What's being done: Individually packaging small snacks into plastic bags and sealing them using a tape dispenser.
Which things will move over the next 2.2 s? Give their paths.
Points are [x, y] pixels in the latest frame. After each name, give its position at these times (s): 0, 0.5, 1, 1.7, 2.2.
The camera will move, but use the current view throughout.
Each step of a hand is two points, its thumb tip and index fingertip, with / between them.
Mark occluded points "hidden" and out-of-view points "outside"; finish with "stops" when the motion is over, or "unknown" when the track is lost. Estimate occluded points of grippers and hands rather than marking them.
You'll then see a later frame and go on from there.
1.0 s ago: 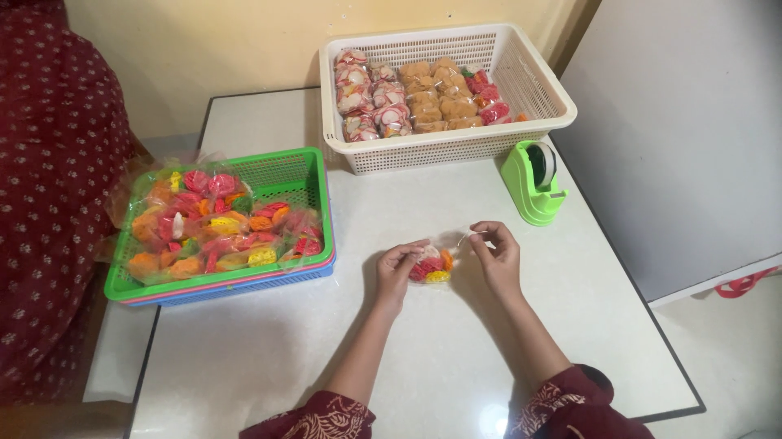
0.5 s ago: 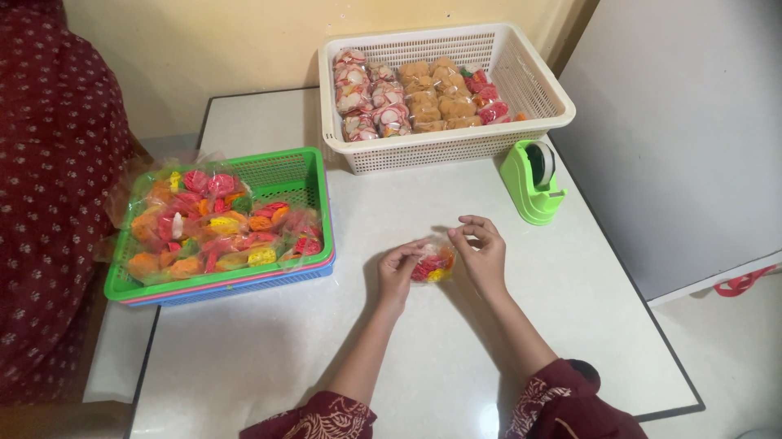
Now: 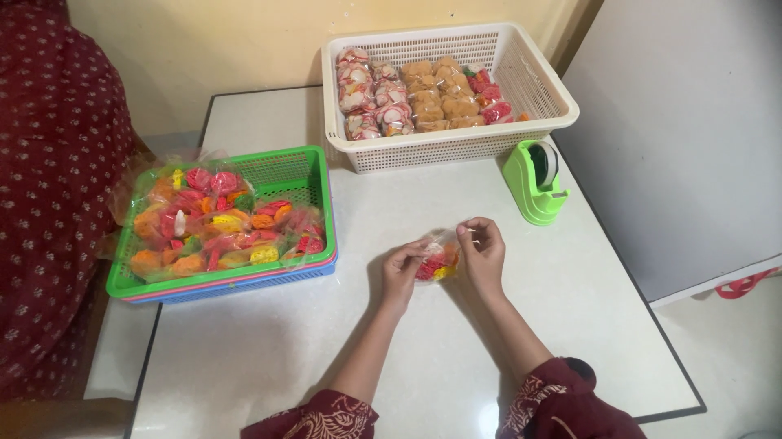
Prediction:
small clear bag of colorful snacks: [436, 261] [429, 262] [430, 264] [428, 274] [426, 276]
left hand: [423, 254]/[428, 256] [420, 250]/[425, 253] [419, 251]/[425, 250] [432, 240]/[436, 231] [423, 242]/[425, 239]
right hand: [459, 228]/[465, 225] [435, 256]/[439, 257] [443, 252]/[447, 253] [433, 259]/[445, 246] [434, 259]/[434, 255]

